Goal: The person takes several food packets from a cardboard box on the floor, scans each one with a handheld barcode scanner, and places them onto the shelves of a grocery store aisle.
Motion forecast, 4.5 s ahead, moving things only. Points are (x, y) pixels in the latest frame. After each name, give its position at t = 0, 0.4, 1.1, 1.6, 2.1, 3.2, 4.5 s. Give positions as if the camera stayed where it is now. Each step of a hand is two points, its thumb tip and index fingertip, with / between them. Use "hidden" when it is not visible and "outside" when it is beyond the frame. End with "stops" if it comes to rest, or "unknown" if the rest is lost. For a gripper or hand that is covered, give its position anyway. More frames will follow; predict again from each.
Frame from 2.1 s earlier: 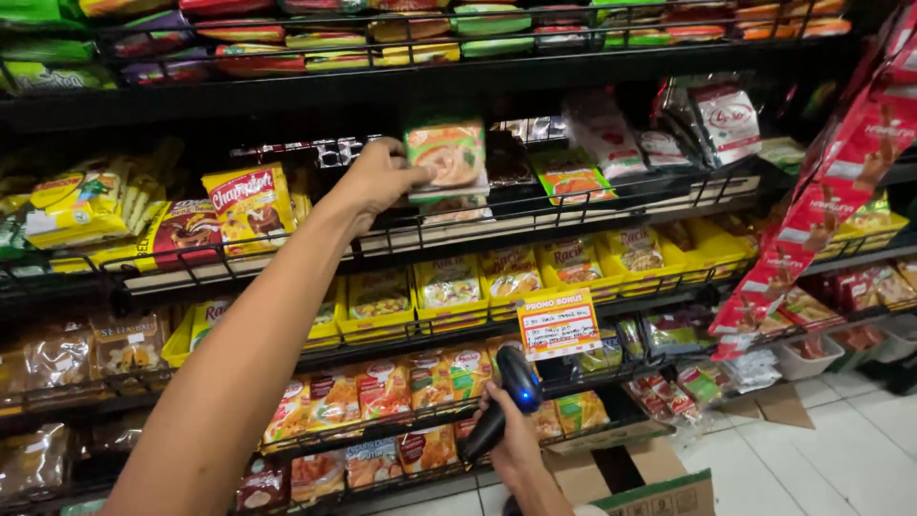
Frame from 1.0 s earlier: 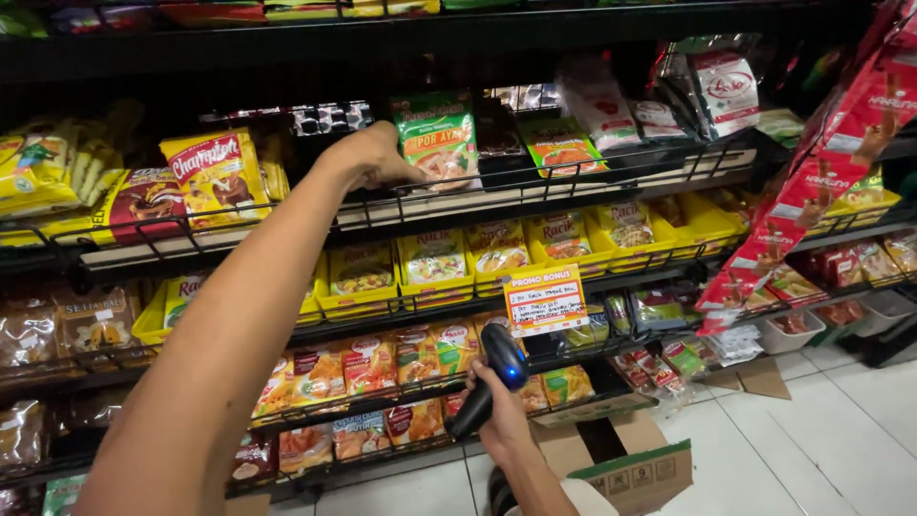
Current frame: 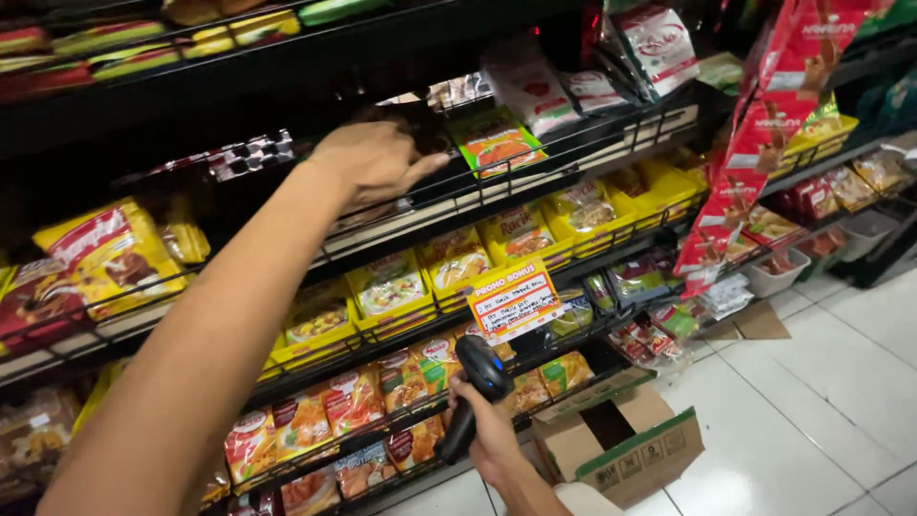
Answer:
green Opor Ayam seasoning packet: hidden hidden (366, 181) (370, 179) (375, 187) (375, 203) (366, 204)
left hand: (445, 160)/(393, 178) (439, 168)/(396, 178) (373, 212)/(350, 141) (378, 194)/(355, 119) (400, 192)/(391, 143) (417, 188)/(403, 176) (417, 153)/(392, 172)

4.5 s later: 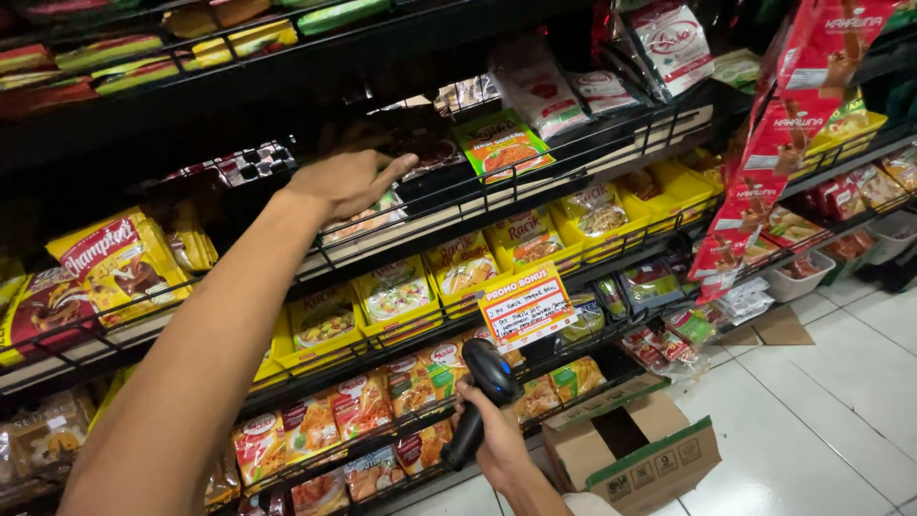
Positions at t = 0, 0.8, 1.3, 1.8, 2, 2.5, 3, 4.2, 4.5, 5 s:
black handheld barcode scanner: (483, 388) (490, 387) (483, 387) (473, 399) (471, 397) (465, 428) (471, 428) (387, 503) (389, 496) (435, 458)
green Opor Ayam seasoning packet: (365, 209) (346, 201) stops
gold and brown rendang seasoning packet: hidden hidden hidden hidden hidden outside outside outside outside (377, 478)
left hand: (413, 158)/(391, 177) (353, 171)/(309, 104) (329, 179)/(299, 145) outside outside outside outside outside outside outside/(355, 481)
right hand: (461, 386)/(462, 384) (467, 385)/(467, 383) (460, 388)/(461, 385) (456, 394)/(454, 394) (447, 390)/(448, 394) (454, 438)/(458, 436) (461, 455)/(465, 454) (374, 515)/(376, 512) (372, 503)/(370, 493) (417, 482)/(416, 456)

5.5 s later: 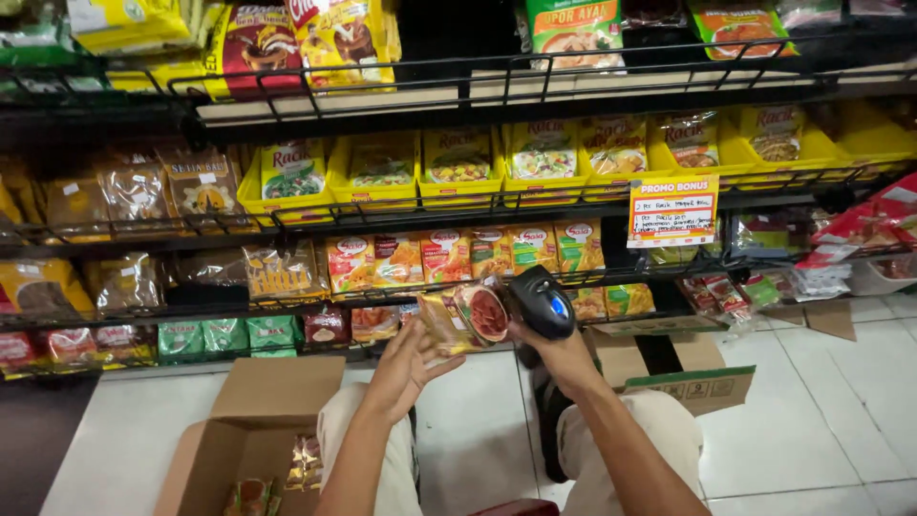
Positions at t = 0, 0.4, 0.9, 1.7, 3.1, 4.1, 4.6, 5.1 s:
black handheld barcode scanner: (540, 308) (476, 396) (525, 327) (500, 349) (456, 397) (621, 291) (605, 288) (599, 287)
gold and brown rendang seasoning packet: (464, 318) (462, 330) (422, 302) (416, 302) (443, 340) outside outside (646, 15)
left hand: (422, 326)/(436, 313) (439, 334)/(452, 329) (436, 348)/(405, 296) (436, 345)/(393, 293) (417, 318)/(446, 324) outside outside outside
right hand: (514, 328)/(519, 304) (496, 384)/(476, 368) (503, 348)/(510, 349) (483, 373)/(496, 378) (484, 390)/(462, 370) (591, 296)/(597, 290) (575, 295)/(586, 285) (569, 294)/(575, 286)

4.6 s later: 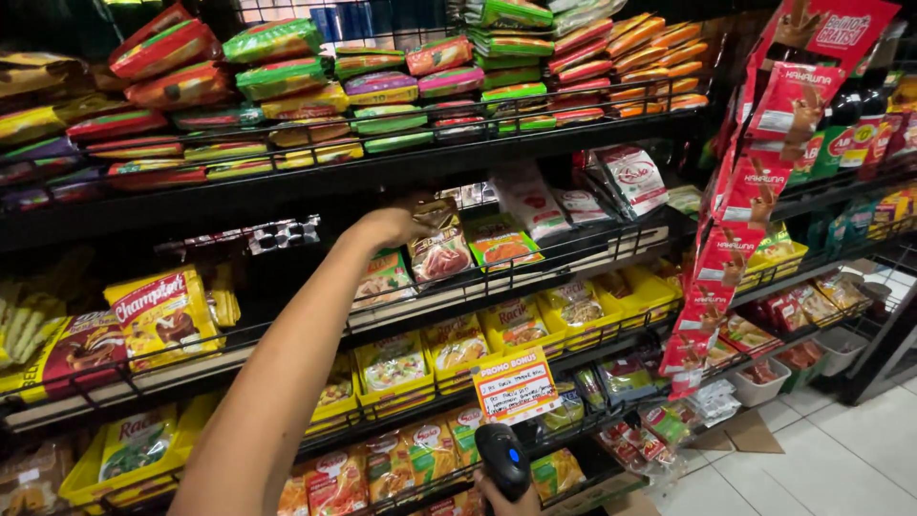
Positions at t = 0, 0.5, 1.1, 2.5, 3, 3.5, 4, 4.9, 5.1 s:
black handheld barcode scanner: (503, 462) (498, 463) (494, 464) hidden hidden hidden outside outside outside
gold and brown rendang seasoning packet: (437, 241) (438, 251) (447, 254) hidden hidden hidden hidden (492, 249) (492, 249)
left hand: (437, 235)/(423, 212) (437, 237)/(435, 204) (439, 282)/(442, 236) outside outside outside outside outside outside

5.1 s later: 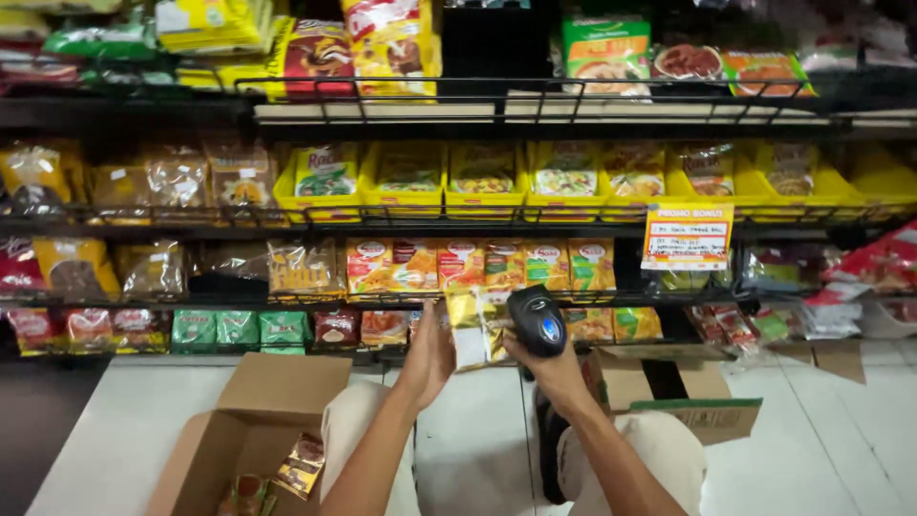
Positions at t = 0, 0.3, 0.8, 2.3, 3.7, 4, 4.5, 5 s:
black handheld barcode scanner: (536, 322) (551, 326) (525, 350) (565, 336) (689, 344) stops
gold and brown rendang seasoning packet: (480, 327) (498, 314) (450, 292) (515, 387) (775, 30) (742, 67) (740, 97) (738, 102)
left hand: (438, 306)/(469, 296) (494, 350)/(492, 323) (467, 329)/(455, 303) (498, 386)/(513, 393) (780, 39)/(737, 54) (742, 70)/(714, 67) (748, 99)/(756, 33) (711, 128)/(795, 83)
right hand: (509, 347)/(516, 327) (525, 341)/(533, 330) (508, 368)/(514, 373) (544, 353)/(538, 332) (674, 332)/(669, 309) (683, 331)/(674, 314) (685, 330)/(676, 315) (676, 332)/(670, 315)

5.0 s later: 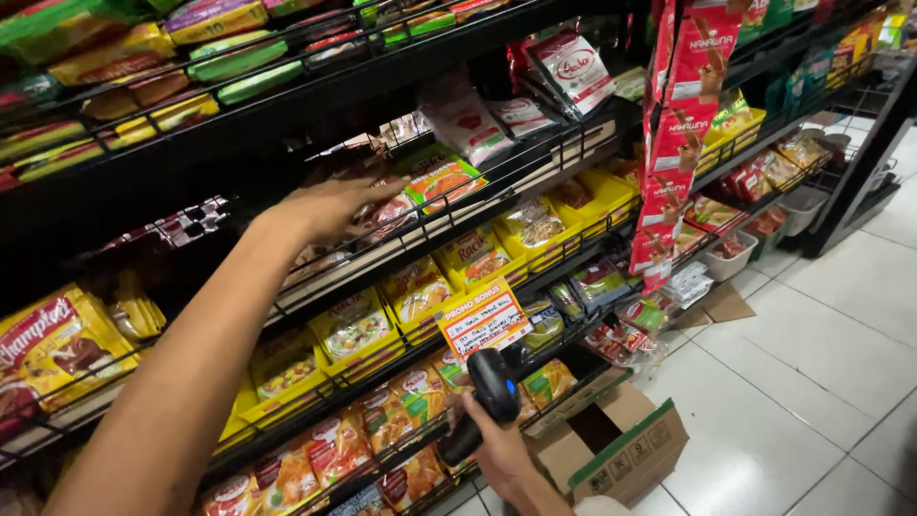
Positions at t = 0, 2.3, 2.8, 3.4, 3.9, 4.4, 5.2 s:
black handheld barcode scanner: (487, 397) (463, 448) (466, 467) (468, 487) outside outside outside
gold and brown rendang seasoning packet: (387, 209) hidden hidden hidden hidden (412, 185) (412, 185)
gold and brown rendang seasoning packet: hidden outside outside outside outside outside (402, 501)
left hand: (375, 239)/(404, 183) outside outside outside outside outside outside
right hand: (468, 397)/(464, 381) (446, 419)/(447, 425) unknown

